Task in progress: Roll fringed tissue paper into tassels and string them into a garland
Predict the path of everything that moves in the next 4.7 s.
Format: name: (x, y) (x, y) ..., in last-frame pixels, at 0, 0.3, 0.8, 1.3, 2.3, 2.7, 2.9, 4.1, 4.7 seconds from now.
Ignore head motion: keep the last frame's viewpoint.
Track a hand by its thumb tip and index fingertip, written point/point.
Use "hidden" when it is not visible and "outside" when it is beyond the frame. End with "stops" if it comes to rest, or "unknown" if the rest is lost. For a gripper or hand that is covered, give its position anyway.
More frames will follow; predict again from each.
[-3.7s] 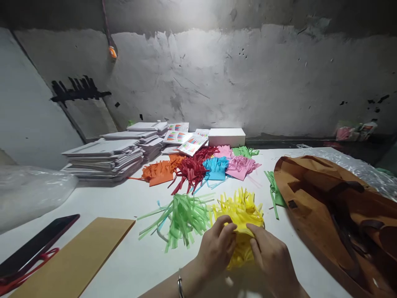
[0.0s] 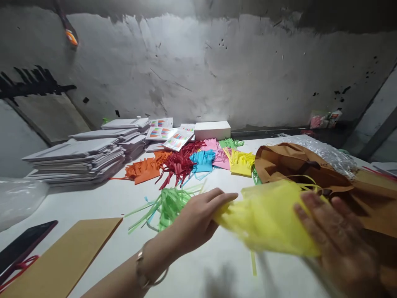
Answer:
yellow fringed tissue sheet: (273, 217) (216, 268) (226, 266) (231, 262) (221, 259) (220, 258) (221, 253) (220, 250) (217, 245)
left hand: (216, 210)/(237, 199) outside/(202, 243) outside/(236, 264) outside/(225, 262) (212, 283)/(222, 273) (202, 270)/(208, 277) (204, 248)/(201, 261) (206, 263)/(208, 270) (200, 251)/(197, 260)
right hand: (311, 227)/(288, 205) (250, 265)/(235, 251) (246, 272)/(239, 252) unknown

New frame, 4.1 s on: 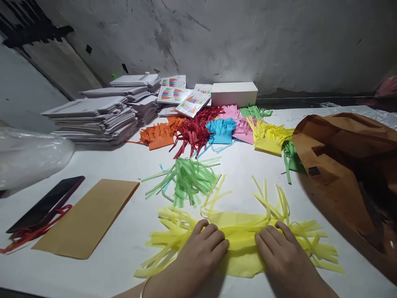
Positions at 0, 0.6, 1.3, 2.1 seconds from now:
left hand: (224, 244)/(226, 250) (217, 227)/(213, 235) (225, 241)/(224, 247) (227, 237)/(227, 244)
right hand: (265, 244)/(254, 241) (258, 220)/(251, 224) (253, 242)/(251, 251) (244, 237)/(245, 251)

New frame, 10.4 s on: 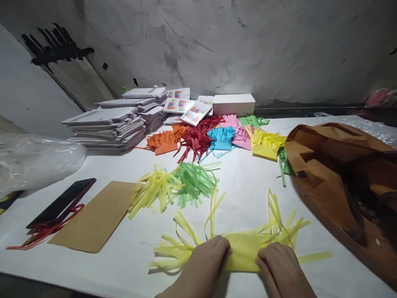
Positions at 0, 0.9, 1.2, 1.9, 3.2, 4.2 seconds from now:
yellow fringed tissue sheet: (242, 250) (241, 247) (240, 255) (232, 250) (234, 258) (243, 257)
left hand: (225, 251)/(225, 261) (229, 250)/(233, 248) (223, 258)/(230, 264) (219, 244)/(221, 248) (227, 257)/(229, 265) (225, 254)/(229, 259)

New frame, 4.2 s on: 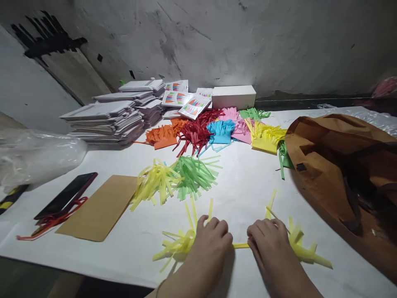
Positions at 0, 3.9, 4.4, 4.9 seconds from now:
yellow fringed tissue sheet: (240, 246) (256, 274) (255, 279) (202, 214)
left hand: (223, 243)/(227, 248) (251, 278)/(257, 282) (251, 273)/(241, 280) (152, 193)/(157, 197)

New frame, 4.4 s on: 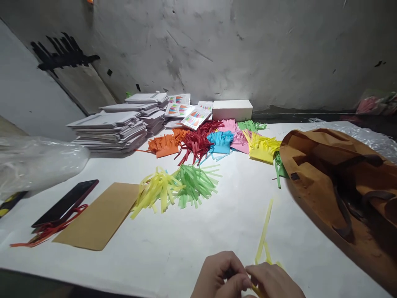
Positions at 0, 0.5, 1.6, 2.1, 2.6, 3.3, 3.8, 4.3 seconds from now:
yellow fringed tissue sheet: (254, 286) (202, 222) (153, 177) stops
left hand: (250, 275)/(241, 285) (159, 198)/(162, 203) (239, 155)/(237, 154) (238, 155)/(237, 153) (239, 156)/(238, 154) (237, 152)/(236, 152) (237, 152)/(236, 153) (236, 157)/(240, 157)

